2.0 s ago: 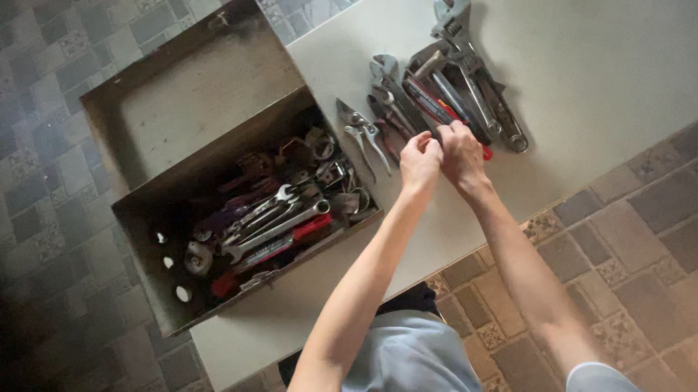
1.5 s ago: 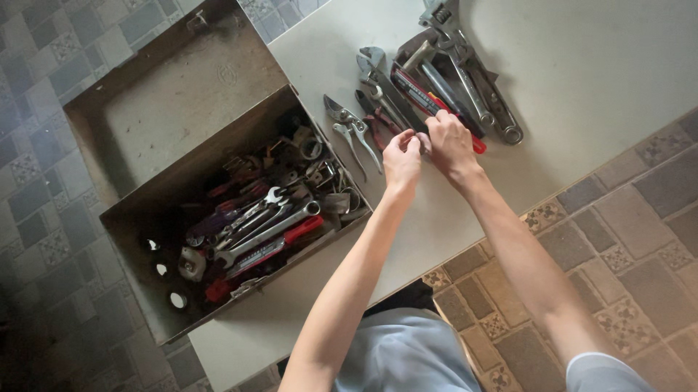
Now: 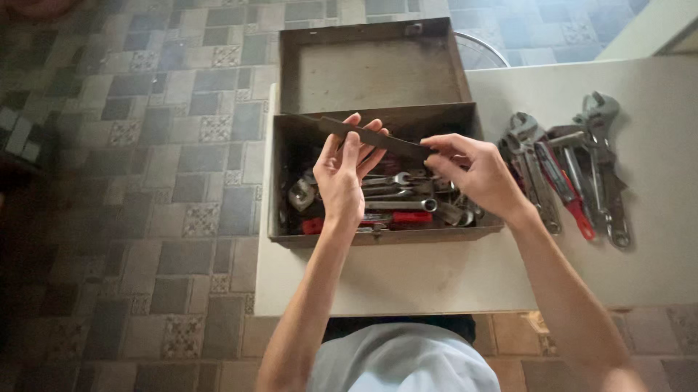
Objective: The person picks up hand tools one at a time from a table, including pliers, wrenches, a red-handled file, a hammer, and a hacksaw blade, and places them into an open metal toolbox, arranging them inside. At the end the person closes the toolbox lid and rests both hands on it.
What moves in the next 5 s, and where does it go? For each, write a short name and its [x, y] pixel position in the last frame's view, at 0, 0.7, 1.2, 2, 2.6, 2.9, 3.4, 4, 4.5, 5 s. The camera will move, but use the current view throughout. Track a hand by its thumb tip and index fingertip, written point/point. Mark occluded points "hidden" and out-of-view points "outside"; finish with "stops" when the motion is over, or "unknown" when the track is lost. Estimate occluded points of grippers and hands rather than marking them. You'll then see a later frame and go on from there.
flat dark metal file: [373, 137] [378, 119] [383, 126] [365, 134] [401, 172] [400, 180] [384, 184] stops
left hand: [351, 134]/[357, 116] [347, 131]/[361, 110] [358, 136]/[364, 117] [357, 128]/[350, 103] [387, 170]/[394, 163] [382, 181]/[382, 180] [389, 182]/[390, 164] [368, 188]/[363, 177] [368, 186]/[360, 179] [453, 179]/[452, 167]
right hand: [430, 162]/[426, 143] [448, 143]/[433, 152] [447, 147]/[435, 157] [426, 177]/[422, 155] [461, 174]/[460, 167] [460, 174]/[460, 169] [460, 178]/[461, 172] [440, 186]/[442, 179] [438, 189]/[442, 183] [536, 179]/[545, 166]

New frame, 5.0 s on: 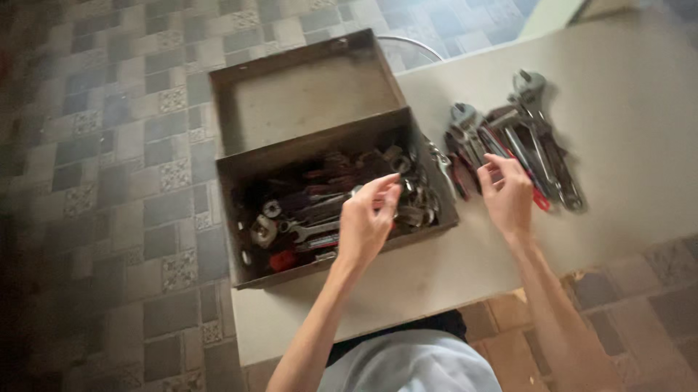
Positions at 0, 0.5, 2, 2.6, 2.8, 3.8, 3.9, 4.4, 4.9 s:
silver pruning shears: [441, 161] [441, 161] [322, 135] [289, 162] [298, 158] [315, 144] [307, 148] [296, 163] [306, 127]
left hand: [396, 190]/[395, 178] [499, 171]/[470, 158] [272, 149]/[318, 114] [239, 180]/[275, 137] [246, 178]/[282, 134] [277, 169]/[288, 133] [277, 168]/[290, 132] [274, 169]/[289, 138] [316, 145]/[291, 107]
right hand: [481, 168]/[486, 155] [444, 185]/[447, 175] [359, 194]/[375, 172] [342, 212]/[335, 170] [354, 199]/[344, 164] [373, 177]/[352, 168] [363, 188]/[354, 160] [340, 225]/[337, 178] [395, 188]/[398, 165]

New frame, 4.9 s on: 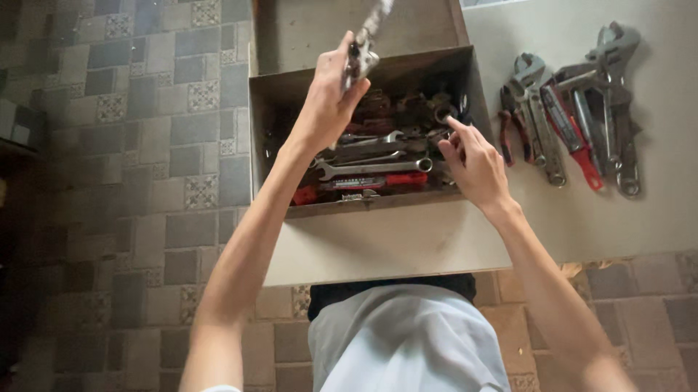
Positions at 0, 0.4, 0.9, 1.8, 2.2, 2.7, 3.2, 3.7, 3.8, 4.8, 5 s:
silver pruning shears: [358, 57] [371, 115] [371, 120] [344, 125] stops
red and black pliers: [511, 123] [511, 123] [511, 123] [511, 123] [511, 123] [511, 123] [511, 123] [504, 118] [501, 120] [553, 34] [516, 14]
left hand: [365, 80]/[347, 29] [365, 129]/[376, 100] [358, 128]/[374, 108] [356, 155]/[343, 137] [354, 152]/[341, 143] [393, 130]/[393, 117] [557, 138]/[537, 127] [505, 141]/[480, 142] [495, 143]/[477, 145] [535, 72]/[533, 52] [488, 48]/[495, 27]
right hand: [441, 144]/[450, 119] [443, 139]/[453, 116] [446, 139]/[455, 115] [422, 148]/[429, 133] [420, 148]/[428, 138] [498, 122]/[503, 112] [532, 154]/[546, 138] [504, 158]/[529, 135] [502, 162]/[529, 135] [535, 110]/[597, 59] [507, 100]/[571, 38]

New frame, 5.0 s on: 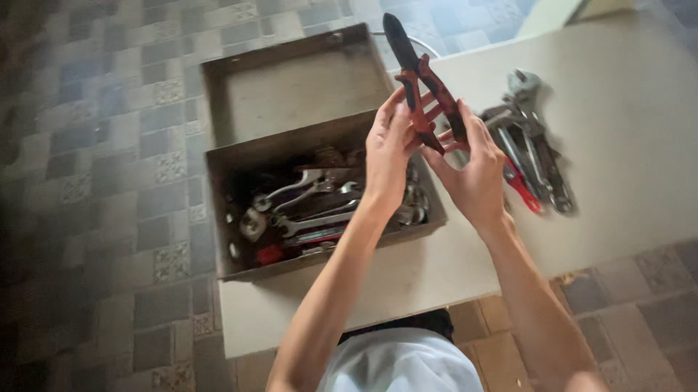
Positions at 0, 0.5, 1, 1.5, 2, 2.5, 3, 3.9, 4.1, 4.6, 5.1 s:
red and black pliers: [419, 83] [274, 163] [264, 176] [288, 150] [297, 150] [255, 175] [226, 159] [331, 213] [332, 213] [321, 214] [321, 214]
left hand: [402, 110]/[408, 92] [228, 169]/[272, 133] [212, 182]/[259, 142] [222, 180]/[267, 142] [240, 178]/[276, 145] [227, 180]/[263, 142] [212, 156]/[230, 134] [333, 219]/[332, 196] [333, 221]/[334, 198] [325, 200]/[318, 187] [295, 206]/[290, 201]
right hand: [427, 148]/[462, 98] [323, 205]/[318, 148] [316, 214]/[309, 162] [349, 159]/[314, 175] [356, 157]/[321, 177] [289, 217]/[299, 166] [376, 175]/[377, 156] [400, 163]/[400, 153] [399, 164]/[399, 154] [396, 172]/[398, 161] [378, 180]/[383, 171]

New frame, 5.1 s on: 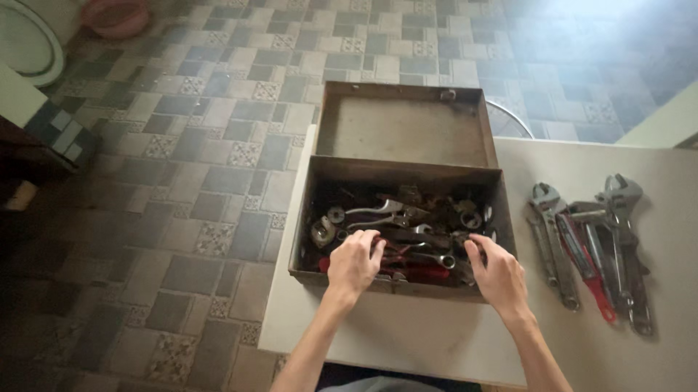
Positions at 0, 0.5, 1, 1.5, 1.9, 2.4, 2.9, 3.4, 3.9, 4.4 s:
silver combination wrench: [542, 248] [542, 248] [542, 248] [542, 248] [546, 251] [571, 209] [428, 196] [395, 201] [413, 193] [408, 194]
left hand: [383, 241]/[377, 235] [386, 236]/[380, 232] [550, 275]/[554, 264] [545, 274]/[532, 266] [532, 265]/[528, 267] [565, 227]/[567, 218] [420, 195]/[420, 176] [380, 201]/[385, 181] [394, 202]/[403, 179] [397, 203]/[402, 182]
right hand: [469, 244]/[474, 236] [469, 241]/[472, 233] [570, 263]/[586, 256] [543, 277]/[552, 277] [545, 278]/[548, 282] [588, 261]/[578, 258] [473, 239]/[479, 214] [440, 237]/[443, 212] [467, 228]/[447, 237] [462, 234]/[447, 226]

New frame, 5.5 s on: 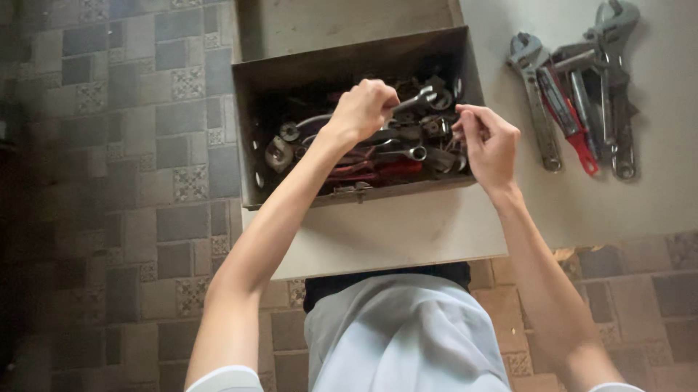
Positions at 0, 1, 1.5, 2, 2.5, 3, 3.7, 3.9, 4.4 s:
silver combination wrench: [399, 107] [383, 132] stops
dark steel wrench: [619, 118] [619, 118] [619, 118] [619, 118] [619, 118] [619, 118] [596, 110] [599, 109] [633, 37]
left hand: [384, 111]/[391, 107] [372, 113]/[371, 104] [326, 149]/[327, 146] [329, 149]/[325, 152] [358, 144]/[357, 140] [544, 136]/[546, 123] [576, 141]/[567, 137] [572, 141]/[565, 138] [565, 70]/[572, 60]
right hand: [464, 111]/[458, 107] [460, 112]/[455, 112] [425, 133]/[430, 131] [425, 135]/[431, 133] [438, 127]/[440, 120] [583, 133]/[604, 120] [588, 130]/[600, 132] [592, 130]/[604, 131] [622, 69]/[640, 67]

